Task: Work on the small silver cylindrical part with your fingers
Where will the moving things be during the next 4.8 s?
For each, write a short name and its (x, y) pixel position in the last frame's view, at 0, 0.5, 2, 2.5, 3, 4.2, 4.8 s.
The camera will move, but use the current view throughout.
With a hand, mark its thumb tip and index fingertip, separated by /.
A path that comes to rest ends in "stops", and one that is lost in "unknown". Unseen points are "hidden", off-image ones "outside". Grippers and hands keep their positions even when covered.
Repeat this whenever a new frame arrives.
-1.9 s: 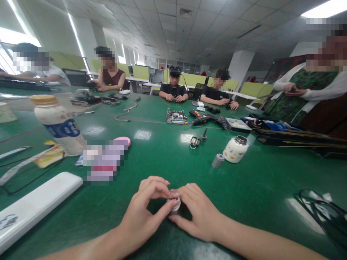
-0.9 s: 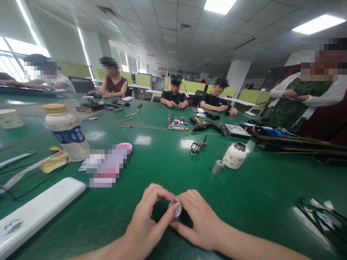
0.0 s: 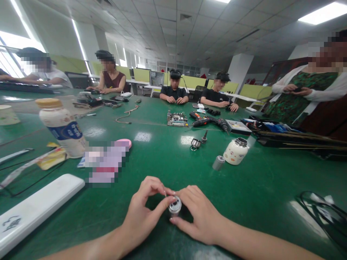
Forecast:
left hand: (171, 196)/(165, 199) (168, 197)/(164, 202) (171, 209)/(179, 198) (173, 207)/(173, 200) (170, 199)/(166, 199) (171, 198)/(165, 205) (180, 219)/(171, 187)
right hand: (171, 222)/(171, 205) (170, 222)/(170, 204) (173, 220)/(171, 205) (173, 221)/(171, 204) (170, 224)/(171, 203) (170, 224)/(172, 204) (182, 227)/(172, 200)

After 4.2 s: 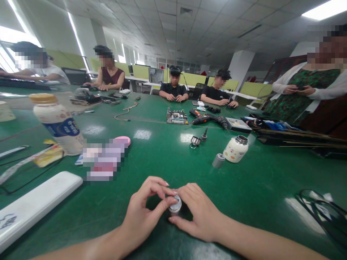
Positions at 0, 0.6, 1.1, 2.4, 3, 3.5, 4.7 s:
left hand: (170, 196)/(164, 203) (179, 217)/(171, 185) (178, 214)/(168, 194) (182, 218)/(171, 186) (181, 217)/(173, 194) (181, 217)/(173, 196) (182, 218)/(177, 202)
right hand: (169, 221)/(172, 202) (181, 225)/(171, 198) (185, 210)/(170, 200) (186, 189)/(187, 193) (175, 202)/(177, 202) (177, 200)/(182, 193) (178, 199)/(183, 206)

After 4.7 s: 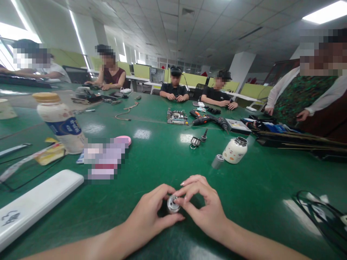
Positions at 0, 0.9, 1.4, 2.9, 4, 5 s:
tiny metal screw: hidden (186, 174) hidden hidden hidden (172, 193)
left hand: (182, 217)/(177, 201) (182, 219)/(177, 202) (181, 218)/(178, 201) (182, 218)/(177, 202) (172, 203)/(175, 201) (172, 193)/(173, 191)
right hand: (178, 199)/(183, 205) (186, 177)/(193, 179) (176, 196)/(186, 197) (172, 201)/(171, 201) (169, 224)/(170, 202) (170, 221)/(169, 205)

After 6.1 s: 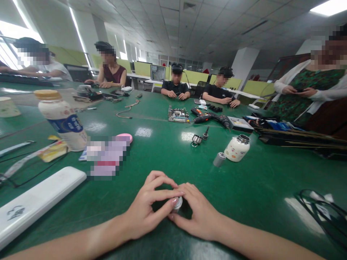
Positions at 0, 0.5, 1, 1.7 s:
left hand: (173, 199)/(187, 195) (168, 184)/(172, 180) (171, 185)/(175, 180) (173, 197)/(182, 196)

